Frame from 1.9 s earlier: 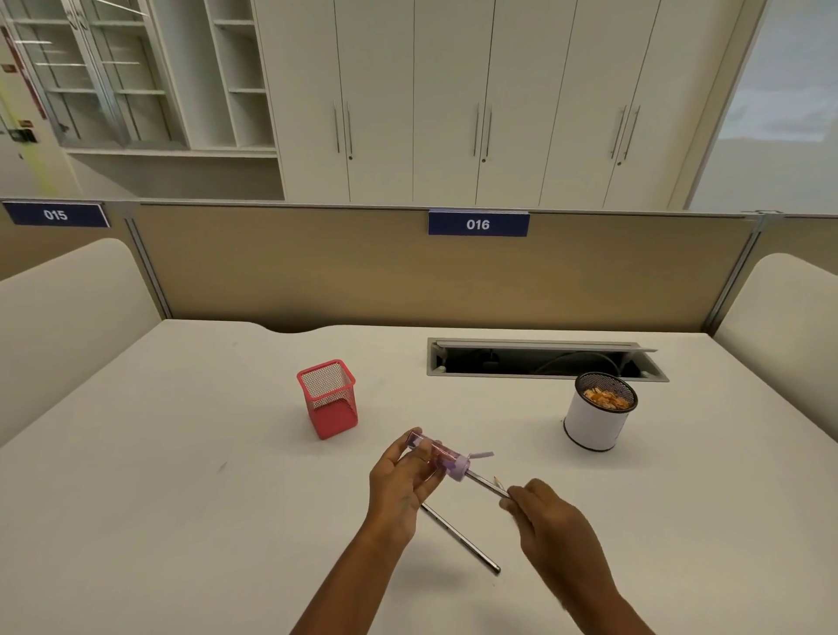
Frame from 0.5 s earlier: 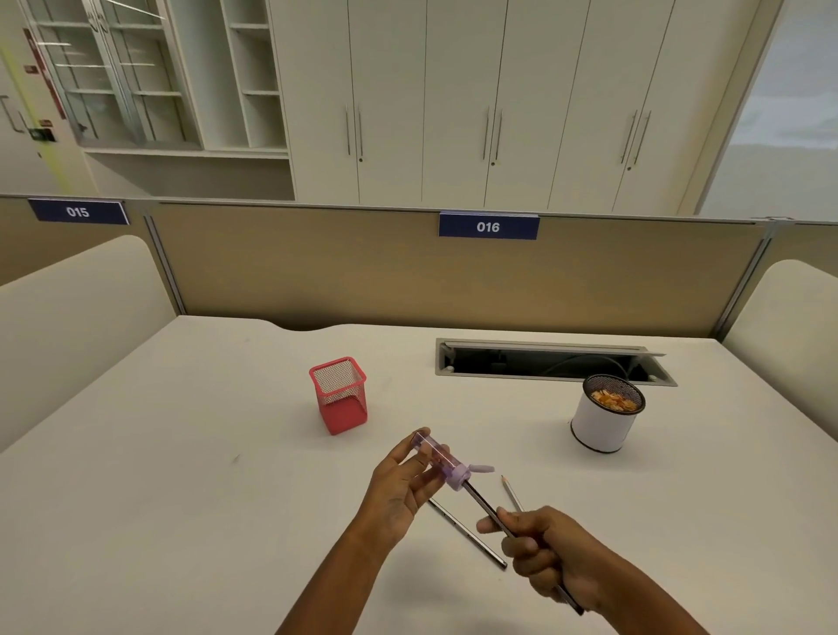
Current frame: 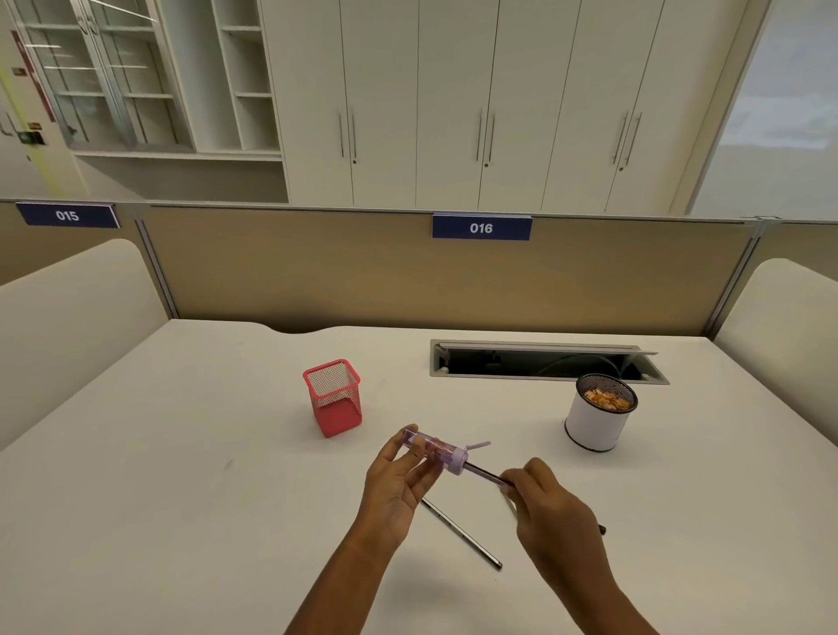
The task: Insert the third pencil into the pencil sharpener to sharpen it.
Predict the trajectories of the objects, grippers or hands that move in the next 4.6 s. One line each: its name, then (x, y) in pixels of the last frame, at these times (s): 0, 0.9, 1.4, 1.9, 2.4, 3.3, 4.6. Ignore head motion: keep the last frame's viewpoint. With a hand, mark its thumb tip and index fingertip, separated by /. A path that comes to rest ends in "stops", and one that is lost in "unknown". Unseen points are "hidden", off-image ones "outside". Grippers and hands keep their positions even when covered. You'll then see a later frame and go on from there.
clear purple pencil sharpener body: (431, 448) (435, 468) (424, 454) (427, 457) (427, 446) (444, 453) (456, 457)
purple sharpener cap with flip lid: (457, 460) (453, 487) (448, 468) (447, 479) (448, 465) (467, 473) (481, 478)
silver and black pencil: (526, 494) (512, 546) (510, 502) (502, 543) (503, 518) (518, 525) (526, 527)
left hand: (423, 440)/(424, 428) (427, 461)/(430, 450) (418, 448)/(416, 438) (420, 454)/(421, 440) (422, 441)/(418, 425) (438, 448)/(434, 430) (449, 449)/(443, 429)
right hand: (506, 516)/(508, 507) (493, 543)/(481, 533) (508, 556)/(500, 522) (487, 535)/(478, 540) (487, 517)/(490, 509) (498, 524)/(507, 516) (501, 512)/(500, 515)

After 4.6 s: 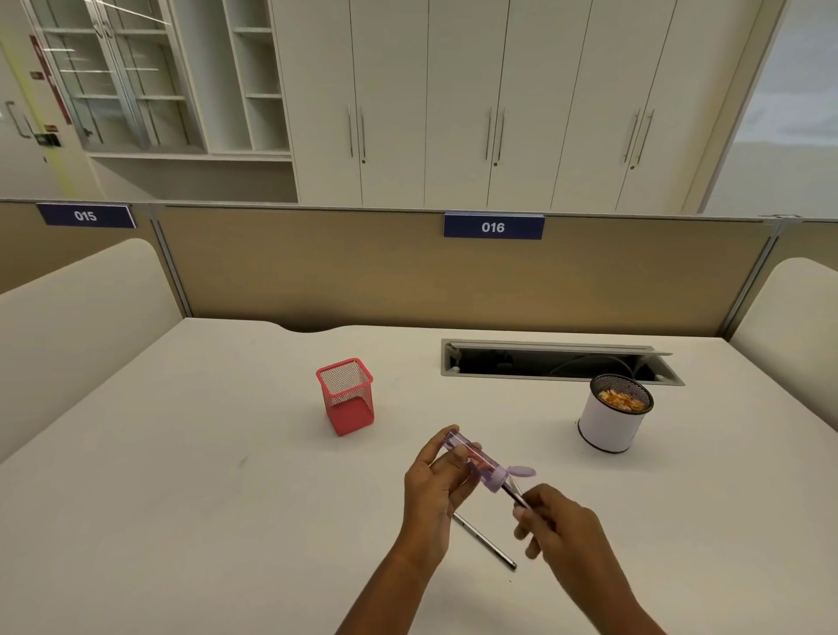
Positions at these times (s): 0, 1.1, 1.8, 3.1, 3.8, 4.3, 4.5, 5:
clear purple pencil sharpener body: (471, 457) (466, 454) (448, 459) (456, 459) (461, 466) (469, 465) (473, 465) (466, 460)
purple sharpener cap with flip lid: (496, 478) (489, 477) (474, 465) (482, 471) (483, 486) (492, 487) (493, 489) (490, 479)
silver and black pencil: (542, 528) (536, 525) (536, 480) (545, 501) (538, 541) (545, 534) (541, 551) (543, 519)
left hand: (465, 448)/(458, 429) (458, 445)/(453, 427) (440, 452)/(442, 446) (449, 453)/(446, 441) (457, 461)/(458, 445) (465, 461)/(461, 444) (466, 459)/(469, 442) (462, 456)/(458, 437)
right hand: (517, 512)/(516, 516) (518, 521)/(504, 491) (528, 519)/(526, 476) (548, 530)/(556, 527) (513, 542)/(529, 544) (528, 528)/(528, 559) (515, 539)/(525, 557) (519, 517)/(524, 525)

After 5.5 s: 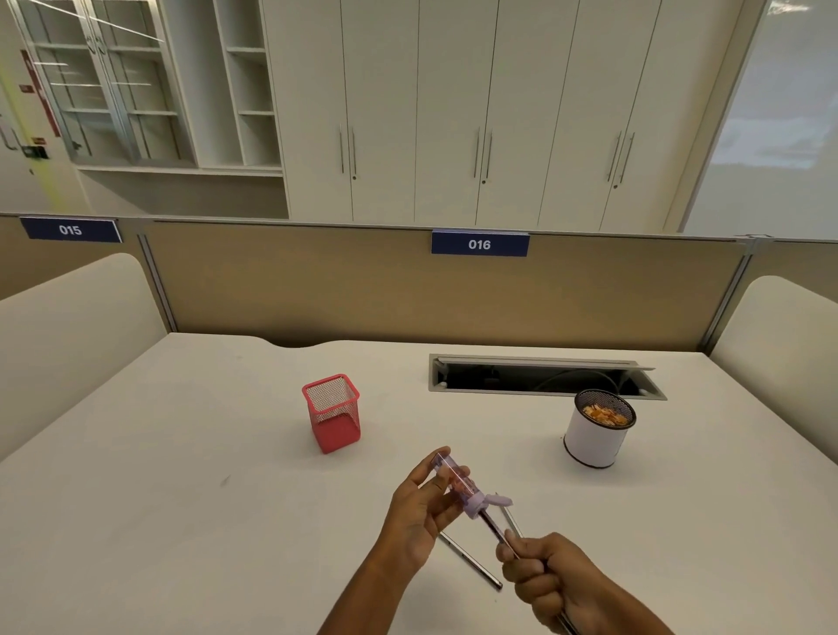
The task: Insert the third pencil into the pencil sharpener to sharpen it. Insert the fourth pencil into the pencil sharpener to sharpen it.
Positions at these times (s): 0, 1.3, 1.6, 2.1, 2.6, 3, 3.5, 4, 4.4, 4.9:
clear purple pencil sharpener body: (457, 479) (427, 496) (420, 495) (409, 499) (387, 499) (386, 502) (397, 494) (409, 488) (413, 476) (422, 478)
purple sharpener cap with flip lid: (475, 504) (441, 495) (431, 491) (422, 495) (404, 494) (409, 497) (423, 497) (434, 497) (439, 489) (449, 488)
silver and black pencil: (522, 564) (535, 536) (527, 543) (525, 565) stops
silver and black pencil: (452, 545) (452, 545) (452, 545) (456, 549) (491, 549) (502, 537) (507, 535) (511, 522) (512, 525) (521, 518)
left hand: (449, 474)/(454, 456) (421, 494)/(438, 489) (411, 493)/(428, 486) (400, 496)/(416, 491) (378, 498)/(395, 495) (380, 501)/(391, 495) (387, 486)/(397, 489) (397, 481)/(404, 480) (405, 470)/(408, 459) (414, 474)/(415, 461)
right hand: (490, 553)/(515, 568) (535, 531)/(525, 526) (531, 542)/(525, 551) outside/(475, 603) (505, 559)/(503, 554) (520, 563)/(492, 539) (520, 584)/(504, 544) (540, 570)/(513, 533) (514, 531)/(500, 550) (525, 523)/(523, 528)

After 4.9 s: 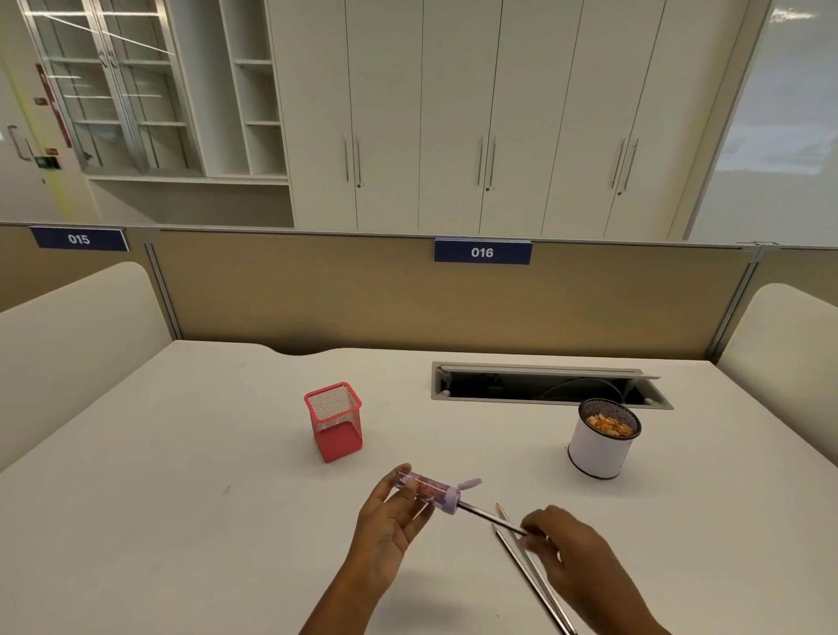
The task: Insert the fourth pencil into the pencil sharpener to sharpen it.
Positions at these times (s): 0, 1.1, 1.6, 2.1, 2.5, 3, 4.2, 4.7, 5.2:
clear purple pencil sharpener body: (423, 488) (439, 489) (444, 489) (444, 495) (449, 494) (460, 503) (455, 511) (422, 510) (434, 503)
purple sharpener cap with flip lid: (450, 499) (464, 505) (470, 506) (465, 518) (477, 505) (483, 525) (479, 534) (447, 518) (460, 519)
silver and black pencil: (522, 532) (528, 546) (530, 546) (517, 577) (561, 546) (537, 580) (537, 584) (524, 546) (526, 563)
left hand: (415, 485)/(416, 472) (428, 486)/(431, 471) (435, 488)/(436, 469) (434, 492)/(437, 473) (440, 494)/(441, 479) (449, 500)/(452, 479) (444, 510)/(447, 493) (415, 510)/(417, 499) (427, 501)/(431, 487)
right hand: (528, 536)/(525, 541) (523, 547)/(515, 578) (522, 555)/(527, 559) (507, 568)/(509, 581) (521, 504)/(520, 559) (507, 555)/(519, 571) (508, 581)/(491, 562) (504, 545)/(491, 509) (522, 554)/(522, 577)

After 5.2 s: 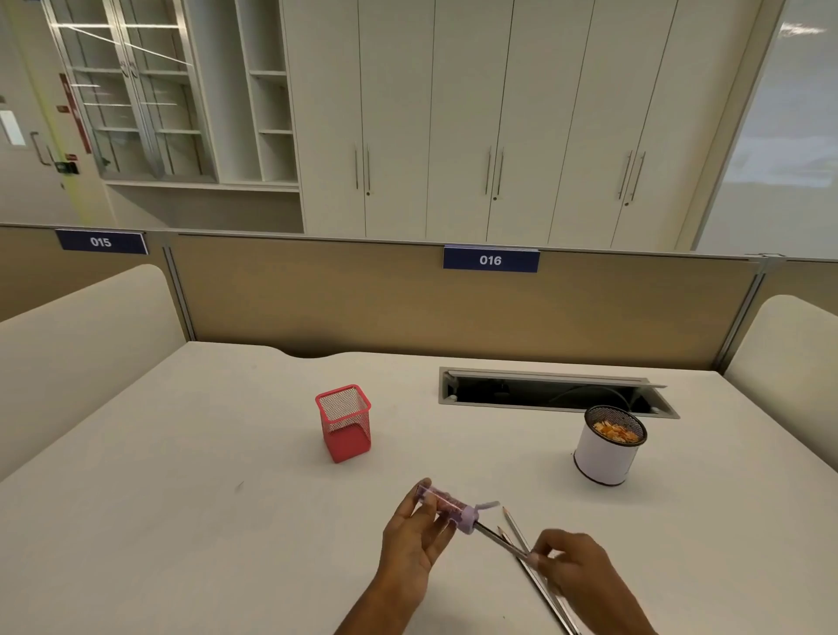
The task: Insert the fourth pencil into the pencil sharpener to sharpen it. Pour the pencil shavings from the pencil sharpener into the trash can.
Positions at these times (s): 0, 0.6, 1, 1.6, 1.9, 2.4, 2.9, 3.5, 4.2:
clear purple pencil sharpener body: (443, 503) (451, 486) (452, 493) (460, 501) (464, 500) (460, 501) (403, 502) (403, 511) (422, 517)
purple sharpener cap with flip lid: (467, 518) (477, 498) (474, 516) (482, 525) (488, 520) (482, 525) (423, 498) (422, 502) (437, 507)
silver and black pencil: (533, 560) (559, 537) (528, 572) (532, 579) (541, 567) (531, 578) (536, 571) (539, 550) (525, 553)
left hand: (436, 500)/(440, 487) (445, 485)/(444, 470) (442, 490)/(446, 473) (449, 498)/(452, 481) (454, 498)/(455, 482) (450, 496)/(453, 479) (394, 504)/(406, 501) (394, 514)/(407, 511) (414, 523)/(422, 518)
right hand: (529, 554)/(528, 576) (544, 510)/(547, 558) (515, 570)/(512, 581) (517, 561)/(525, 588) (505, 552)/(523, 559) (511, 547)/(517, 571) (519, 542)/(511, 569) (528, 542)/(510, 521) (496, 565)/(494, 545)

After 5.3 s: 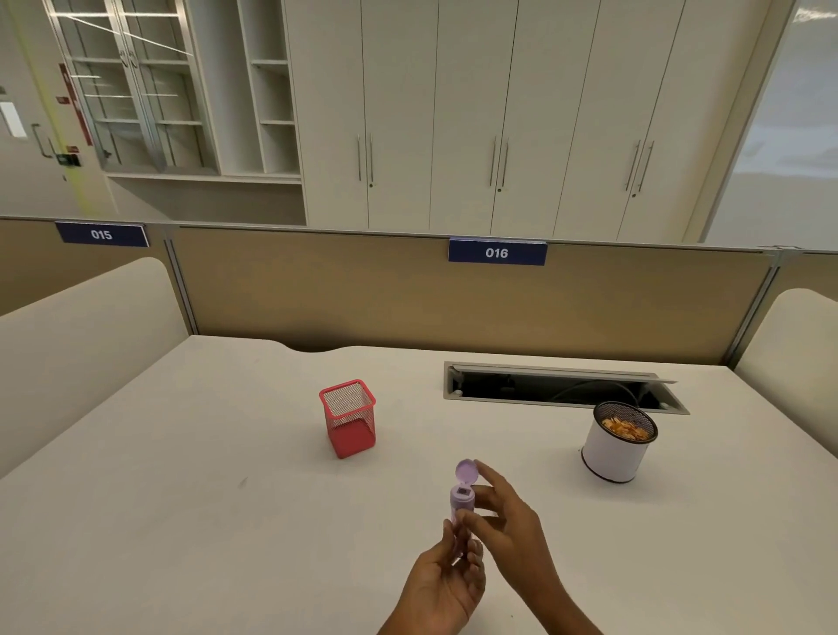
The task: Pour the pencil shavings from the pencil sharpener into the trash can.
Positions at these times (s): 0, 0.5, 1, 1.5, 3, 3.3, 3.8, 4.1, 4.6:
clear purple pencil sharpener body: (461, 520) (482, 520) (488, 507) (540, 499) (643, 415) (659, 418) (656, 418) (665, 419) (657, 416)
purple sharpener cap with flip lid: (462, 496) (483, 494) (488, 474) (532, 468) (624, 396) (620, 392) (609, 403) (606, 405) (607, 414)
left hand: (455, 520)/(479, 538) (478, 517)/(505, 527) (484, 501)/(510, 510) (520, 456)/(524, 445) (626, 403)/(629, 387) (619, 397)/(620, 387) (617, 402)/(606, 394) (611, 401)/(600, 392) (610, 404)/(600, 400)
right hand: (465, 515)/(469, 463) (468, 511)/(470, 490) (474, 488)/(475, 469) (523, 482)/(519, 474) (648, 403)/(632, 400) (652, 400)/(640, 390) (651, 415)/(647, 407) (660, 419)/(661, 405) (652, 421)/(656, 404)

